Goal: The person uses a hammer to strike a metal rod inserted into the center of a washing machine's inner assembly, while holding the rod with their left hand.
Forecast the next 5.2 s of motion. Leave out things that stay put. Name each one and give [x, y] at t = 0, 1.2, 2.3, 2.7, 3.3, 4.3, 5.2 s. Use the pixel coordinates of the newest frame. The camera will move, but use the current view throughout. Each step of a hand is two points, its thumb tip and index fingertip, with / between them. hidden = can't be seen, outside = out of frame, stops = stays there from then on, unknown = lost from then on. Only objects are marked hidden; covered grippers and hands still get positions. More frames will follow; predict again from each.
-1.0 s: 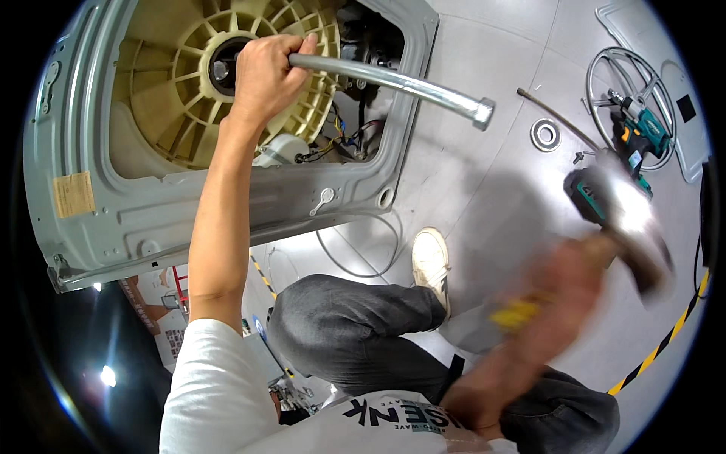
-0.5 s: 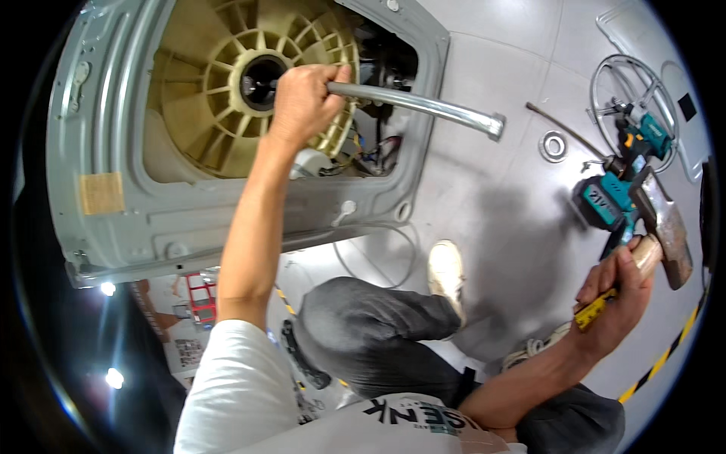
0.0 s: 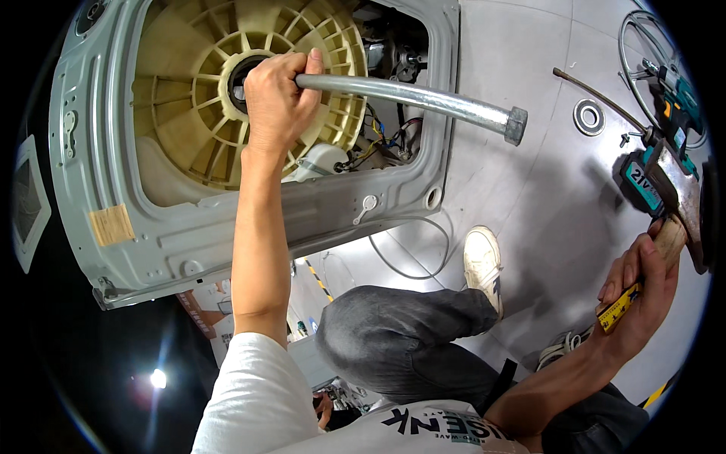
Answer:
long silver metal rod with hex head: [403, 93] [403, 90] [389, 86] [374, 83] [398, 100] [386, 93] [358, 83]
hammer with wooden handle and yellow label: [674, 230] [670, 234] hidden [652, 263] [654, 254] [663, 254] [553, 227]
left hand: [322, 55]/[304, 80] [320, 52]/[301, 79] [316, 53]/[301, 76] [308, 61]/[293, 86] [325, 59]/[305, 85] [315, 55]/[295, 82] [305, 60]/[294, 82]
right hand: [650, 237]/[647, 221] [652, 243]/[646, 218] [683, 290]/[687, 260] [591, 278]/[608, 256] [625, 254]/[628, 240] [635, 250]/[638, 236] [529, 239]/[541, 221]

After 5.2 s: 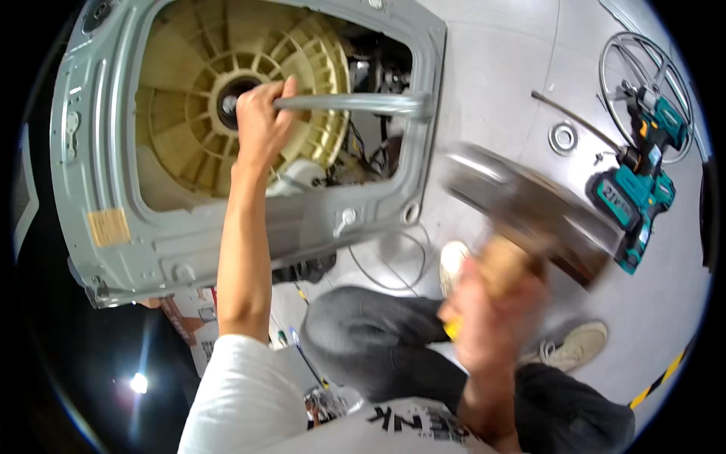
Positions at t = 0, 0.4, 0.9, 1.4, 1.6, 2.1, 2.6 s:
long silver metal rod with hex head: [346, 102] [390, 164] [369, 185] [368, 184] [370, 156] [366, 124] [375, 130]
hammer with wooden handle and yellow label: [514, 244] [606, 239] [598, 226] [596, 237] [620, 252] [515, 241] [651, 295]
left hand: [298, 79]/[287, 98] [332, 106]/[307, 129] [314, 111]/[291, 133] [316, 114]/[293, 137] [316, 102]/[296, 124] [315, 101]/[300, 120] [319, 104]/[307, 119]
right hand: [490, 255]/[504, 238] [572, 238]/[581, 228] [565, 227]/[573, 220] [554, 247]/[571, 229] [581, 256]/[598, 236] [481, 258]/[494, 248] [621, 292]/[622, 287]

